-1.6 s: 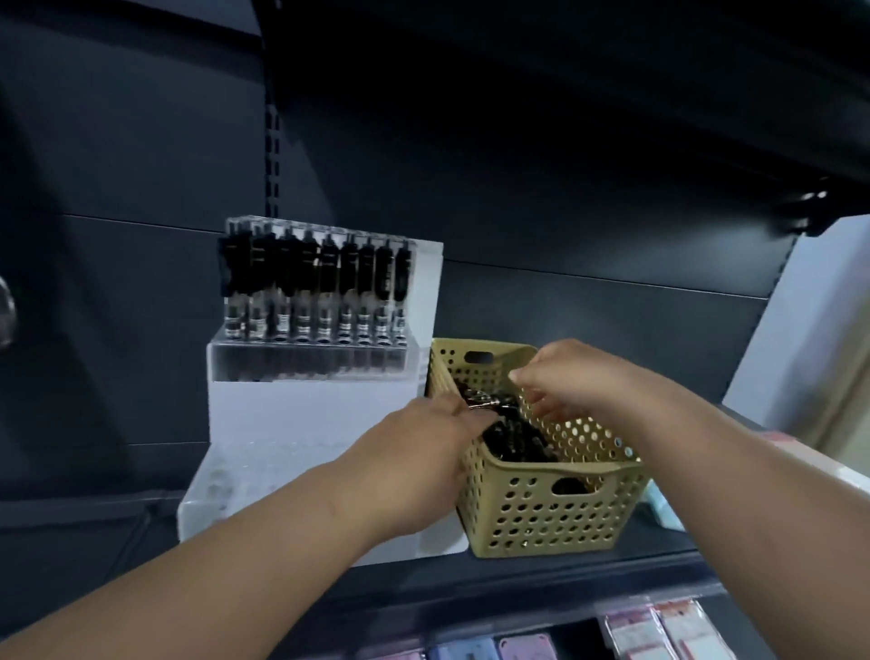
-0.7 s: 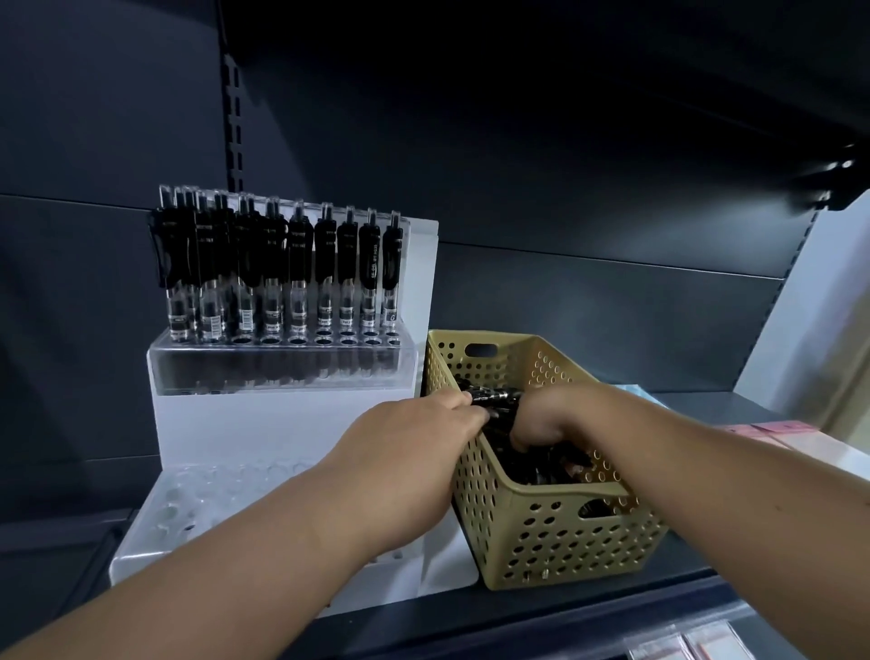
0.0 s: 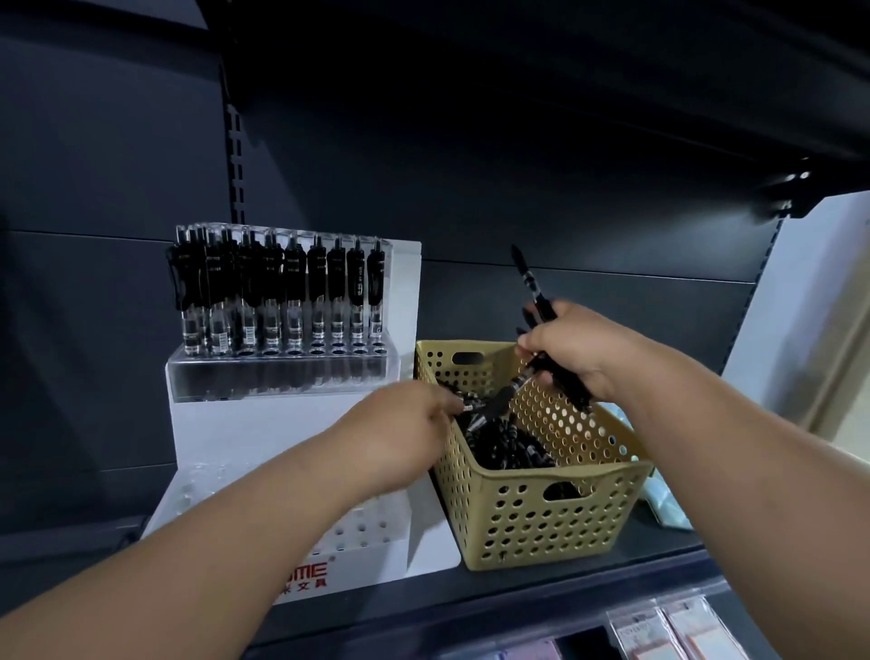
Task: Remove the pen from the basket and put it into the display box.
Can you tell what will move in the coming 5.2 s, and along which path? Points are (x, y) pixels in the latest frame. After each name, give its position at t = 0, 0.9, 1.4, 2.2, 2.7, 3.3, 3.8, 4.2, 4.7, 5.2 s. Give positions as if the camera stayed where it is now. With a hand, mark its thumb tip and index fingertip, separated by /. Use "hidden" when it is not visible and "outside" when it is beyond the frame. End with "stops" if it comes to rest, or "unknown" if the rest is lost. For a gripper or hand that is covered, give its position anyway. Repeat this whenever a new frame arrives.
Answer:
bunch of black pens: (523, 377) (393, 435) (261, 446) (150, 416) (145, 412) (169, 407) (159, 407) (137, 408) (146, 401) (146, 391)
black gel pen: (542, 310) (429, 301) (324, 327) (274, 260) (266, 247) (259, 248) (251, 273) (238, 310) hidden hidden
left hand: (439, 407)/(471, 391) (349, 417)/(377, 423) (290, 438)/(319, 432) (160, 395)/(172, 409) (155, 395)/(171, 404) (169, 390)/(191, 391) (171, 387)/(193, 390) (164, 386)/(182, 389) (194, 379)/(193, 392) (180, 345)/(220, 383)
right hand: (524, 346)/(522, 322) (366, 356)/(356, 333) (245, 369)/(235, 362) (261, 373)/(251, 198) (212, 275)/(236, 234) (254, 225)/(270, 237) (232, 261)/(260, 278) (232, 294)/(261, 327) (202, 354)/(152, 328) (278, 313)/(268, 303)

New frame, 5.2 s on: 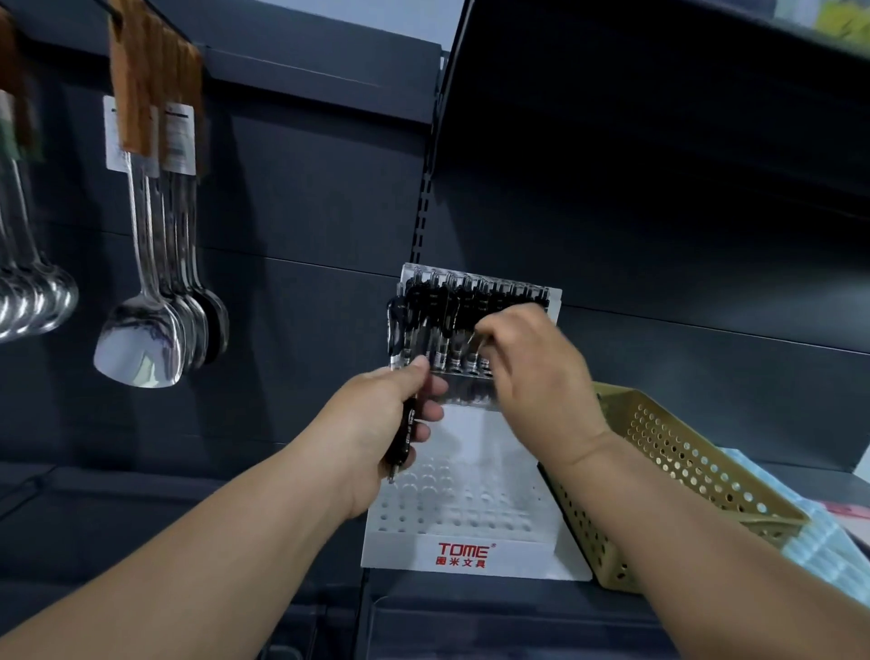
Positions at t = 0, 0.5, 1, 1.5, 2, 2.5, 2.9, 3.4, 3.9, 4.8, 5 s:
black gel pen: (476, 347) (482, 304) (452, 334) hidden hidden hidden hidden hidden hidden hidden hidden
black gel pen: hidden hidden hidden hidden (453, 391) (502, 296) (494, 327) (482, 327) (481, 330) hidden hidden
black gel pen: hidden hidden hidden hidden hidden (391, 389) (394, 392) (402, 392) (403, 393) (543, 292) (524, 299)
left hand: (426, 359)/(447, 390) (405, 373)/(426, 387) (407, 376)/(426, 388) (428, 380)/(430, 399) (427, 379)/(447, 399) (411, 381)/(429, 401) (415, 387)/(433, 401) (423, 392)/(440, 406) (426, 395)/(443, 410) (455, 419)/(446, 393) (452, 415)/(443, 356)
right hand: (486, 343)/(480, 336) (465, 318)/(479, 332) (442, 357)/(466, 371) (458, 367)/(431, 343) (479, 381)/(470, 374) (486, 314)/(488, 314) (471, 351)/(488, 360) (479, 321)/(492, 344) (474, 329)/(491, 353) (544, 274)/(541, 287) (522, 282)/(529, 297)

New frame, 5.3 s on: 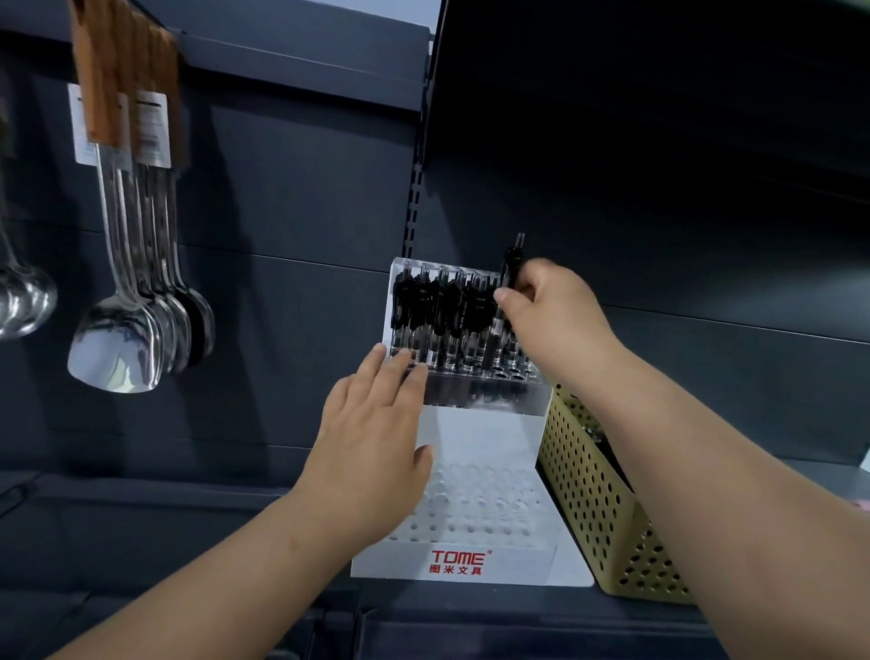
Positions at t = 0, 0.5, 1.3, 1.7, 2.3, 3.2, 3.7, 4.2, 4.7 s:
black gel pen: (503, 299) (502, 300) (489, 331) hidden hidden hidden hidden hidden hidden
bunch of black pens: hidden hidden hidden hidden hidden hidden (648, 416) (666, 348) (483, 421)
black gel pen: hidden hidden hidden hidden hidden hidden (637, 383) (716, 304) (540, 372)
left hand: (437, 423)/(423, 340) (434, 428)/(424, 352) (437, 425)/(430, 354) (527, 453)/(527, 374) (570, 467)/(652, 445) (570, 473)/(640, 456) (574, 468)/(637, 455) (693, 407)/(678, 417) (500, 368)/(535, 385)
right hand: (499, 284)/(509, 299) (496, 281)/(508, 295) (485, 326)/(498, 350) (603, 349)/(608, 369) (585, 459)/(608, 459) (619, 478)/(619, 473) (682, 425)/(651, 425) (688, 375)/(673, 356) (525, 454)/(494, 431)

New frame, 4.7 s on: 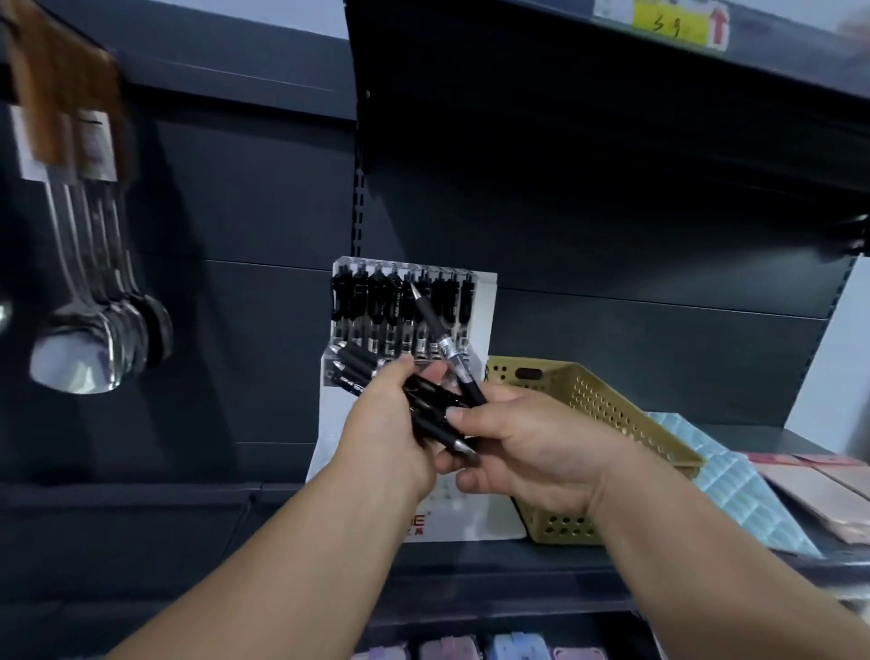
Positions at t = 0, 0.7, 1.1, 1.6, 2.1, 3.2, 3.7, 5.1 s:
bunch of black pens: (402, 395) (365, 376) (364, 371) (363, 371) (363, 379) (374, 373) (367, 384) (366, 390)
black gel pen: (449, 348) (443, 326) (497, 288) (454, 288) (440, 316) hidden hidden hidden
black gel pen: hidden hidden hidden hidden hidden (458, 317) (468, 288) (452, 320)
left hand: (419, 348)/(448, 361) (389, 335)/(396, 346) (394, 333)/(390, 341) (390, 336)/(388, 343) (391, 342)/(392, 351) (406, 320)/(405, 347) (400, 335)/(395, 356) (400, 349)/(393, 366)
right hand: (436, 419)/(412, 402) (472, 350)/(454, 326) (509, 266)/(490, 274) (451, 267)/(461, 292) (435, 300)/(451, 313) (451, 315)/(445, 312) (456, 300)/(458, 305) (449, 321)/(464, 343)

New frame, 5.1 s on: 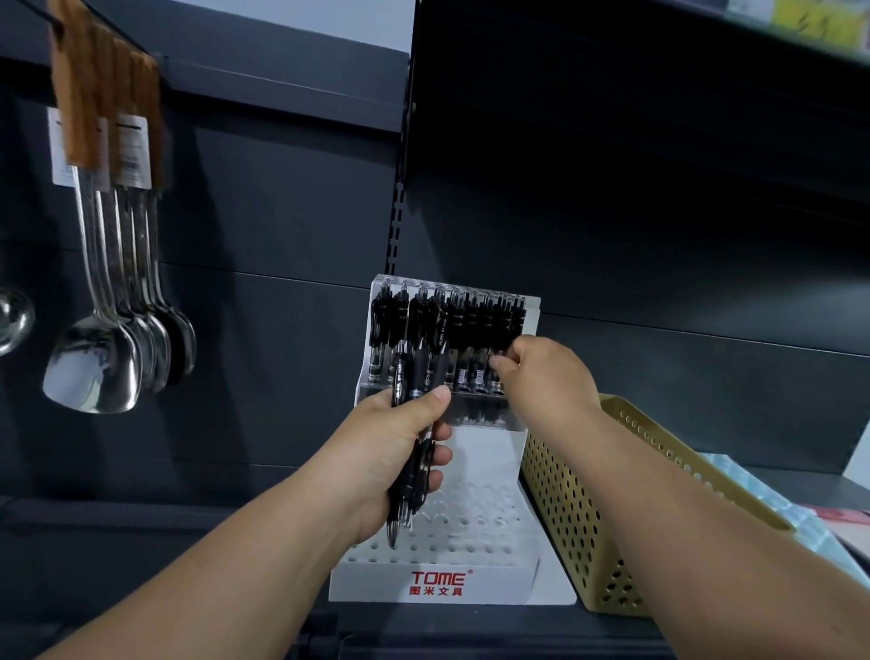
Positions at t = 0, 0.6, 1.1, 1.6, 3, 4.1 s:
bunch of black pens: (413, 429) (435, 448) (410, 443) (408, 447) (359, 443) (292, 463)
black gel pen: hidden hidden (555, 313) (528, 336) hidden hidden
black gel pen: hidden hidden hidden hidden (384, 439) (448, 305)
left hand: (453, 384)/(444, 402) (464, 395)/(478, 414) (449, 385)/(447, 404) (446, 388)/(440, 402) (399, 385)/(399, 410) (331, 394)/(343, 428)
right hand: (497, 349)/(514, 374) (474, 404)/(467, 400) (546, 331)/(540, 327) (513, 353)/(521, 368) (415, 430)/(393, 410) (450, 250)/(456, 273)

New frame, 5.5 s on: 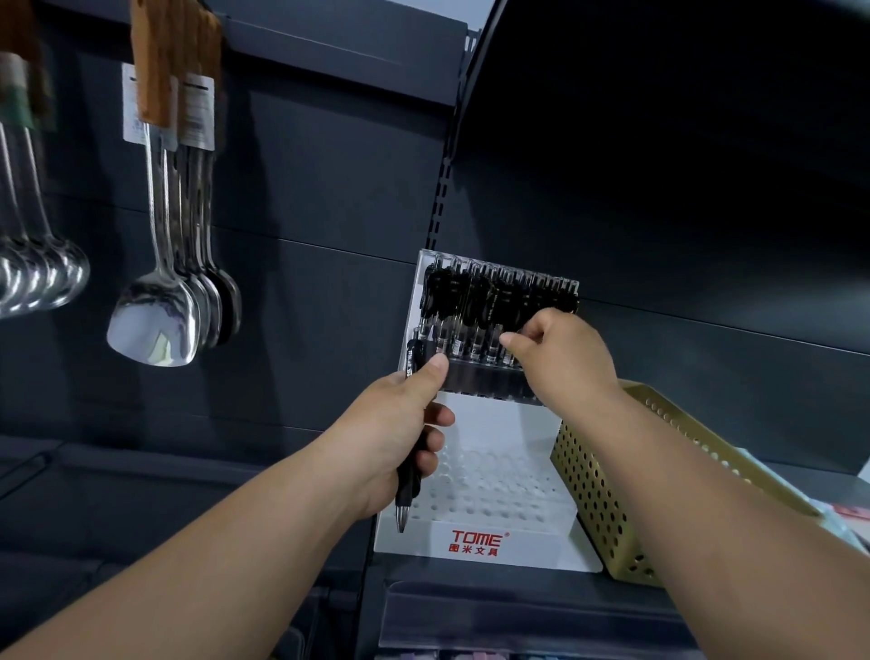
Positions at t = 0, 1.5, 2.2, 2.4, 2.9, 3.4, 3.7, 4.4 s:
black gel pen: hidden (557, 301) (534, 327) (535, 328) (535, 327) (539, 328) (539, 327) hidden
black gel pen: hidden (435, 426) (443, 414) (445, 415) (445, 416) (454, 426) (469, 418) (603, 308)
left hand: (449, 355)/(444, 387) (439, 381)/(458, 393) (449, 372)/(461, 385) (453, 373)/(464, 387) (455, 374)/(465, 387) (462, 381)/(474, 394) (473, 375)/(473, 385) (511, 369)/(501, 359)
right hand: (507, 324)/(523, 341) (535, 321)/(542, 327) (523, 317)/(545, 337) (524, 318)/(548, 339) (526, 317)/(546, 340) (539, 305)/(545, 326) (543, 311)/(547, 321) (586, 324)/(585, 320)

